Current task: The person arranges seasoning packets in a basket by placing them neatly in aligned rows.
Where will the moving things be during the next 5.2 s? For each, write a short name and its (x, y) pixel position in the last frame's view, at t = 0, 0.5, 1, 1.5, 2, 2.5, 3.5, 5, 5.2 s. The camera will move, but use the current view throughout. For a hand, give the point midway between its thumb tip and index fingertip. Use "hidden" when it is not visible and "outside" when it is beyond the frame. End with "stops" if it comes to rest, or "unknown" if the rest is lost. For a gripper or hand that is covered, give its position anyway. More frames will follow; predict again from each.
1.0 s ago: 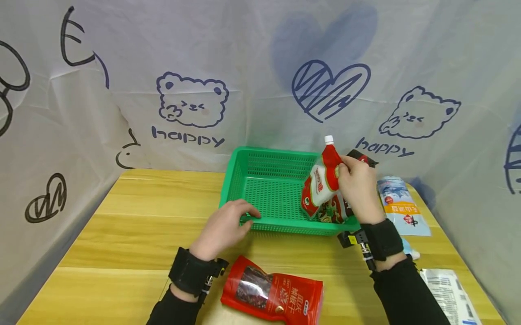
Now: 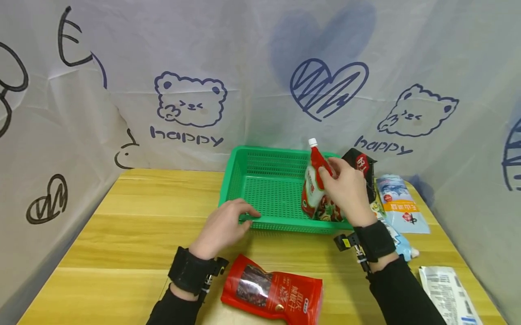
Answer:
red dried chili pouch: (273, 292) (273, 292) (273, 292) (273, 292) (273, 292) (278, 294) (282, 269) (277, 217) (278, 218)
left hand: (255, 218) (254, 218) (254, 217) (264, 221) (282, 266) (279, 278) (280, 256) (272, 208) (274, 210)
right hand: (319, 162) (313, 193) (296, 219) (296, 220) (296, 220) (296, 220) (296, 220) (298, 209) (300, 210)

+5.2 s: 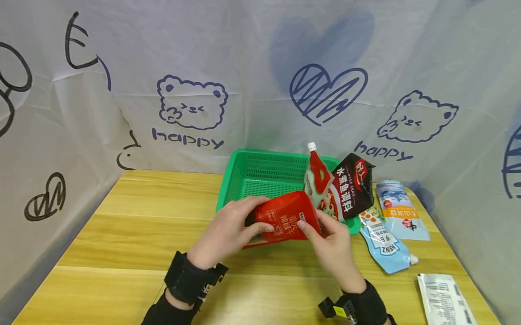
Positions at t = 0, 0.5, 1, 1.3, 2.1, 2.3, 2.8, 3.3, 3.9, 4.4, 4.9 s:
red dried chili pouch: (275, 220) (280, 232) (278, 245) (281, 243) (293, 222) (299, 206) (298, 179) (293, 181) (291, 183) (293, 184) (296, 185)
left hand: (271, 212) (276, 216) (277, 222) (272, 217) (259, 199) (256, 202) (256, 219) stops
right hand: (297, 213) (301, 218) (291, 226) (294, 217) (301, 212) (310, 199) (304, 177) (293, 181) (291, 183) (295, 178) (296, 179)

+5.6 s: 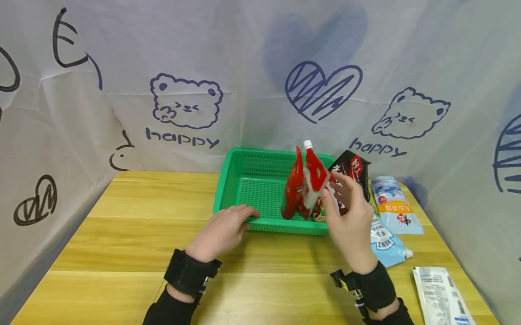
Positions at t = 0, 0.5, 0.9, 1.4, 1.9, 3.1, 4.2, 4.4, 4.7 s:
white and blue salt pouch: (440, 297) (440, 297) (440, 297) (438, 301) (437, 303) (334, 247) (272, 209) (270, 206) (261, 210)
right hand: (325, 181) (384, 194) (420, 244) (426, 276) (423, 274) (334, 196) (288, 196) stops

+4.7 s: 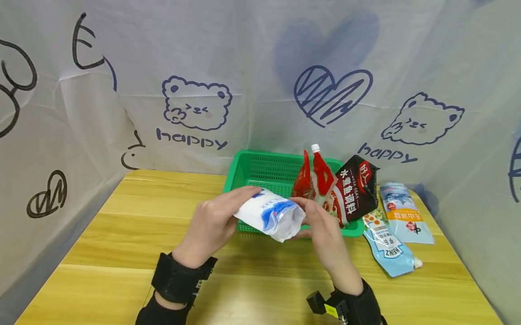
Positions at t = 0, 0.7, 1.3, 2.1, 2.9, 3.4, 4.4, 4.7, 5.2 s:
white and blue salt pouch: (267, 212) (258, 210) (283, 183) (287, 187) (292, 231) (295, 206) (282, 190) (281, 193) (281, 194)
left hand: (249, 198) (254, 196) (260, 186) (266, 199) (269, 219) (265, 203) (253, 222) stops
right hand: (295, 199) (276, 208) (299, 193) (305, 190) (305, 216) (302, 187) (283, 173) stops

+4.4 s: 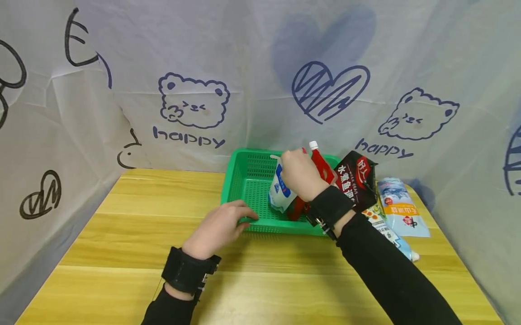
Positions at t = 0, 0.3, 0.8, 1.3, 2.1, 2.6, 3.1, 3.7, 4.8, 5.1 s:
white and blue salt pouch: (282, 187) (280, 189) (280, 189) (278, 184) (290, 179) stops
light blue Heinz dressing pouch: (387, 230) (387, 230) (387, 230) (387, 230) (387, 230) (387, 230) (383, 229) (383, 231) (399, 222) (411, 219)
right hand: (282, 170) (279, 173) (280, 173) (279, 168) (359, 168) (379, 210) (377, 223) (375, 225) (395, 216) (408, 212)

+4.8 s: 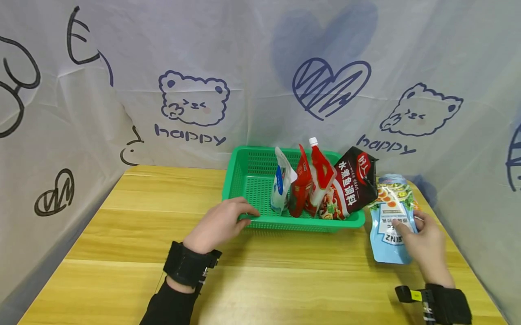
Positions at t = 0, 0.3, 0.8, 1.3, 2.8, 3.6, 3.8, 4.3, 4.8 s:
light blue Heinz dressing pouch: (392, 220) (402, 218) (405, 205) (337, 192) (260, 213) (257, 200) (260, 203) (272, 210) (275, 212)
left hand: (254, 216) (253, 216) (253, 216) (254, 216) (253, 186) (235, 181) (238, 181) (245, 182) (251, 195)
right hand: (396, 213) (409, 209) (408, 197) (346, 189) (266, 205) (271, 205) (272, 207) (286, 209) (288, 203)

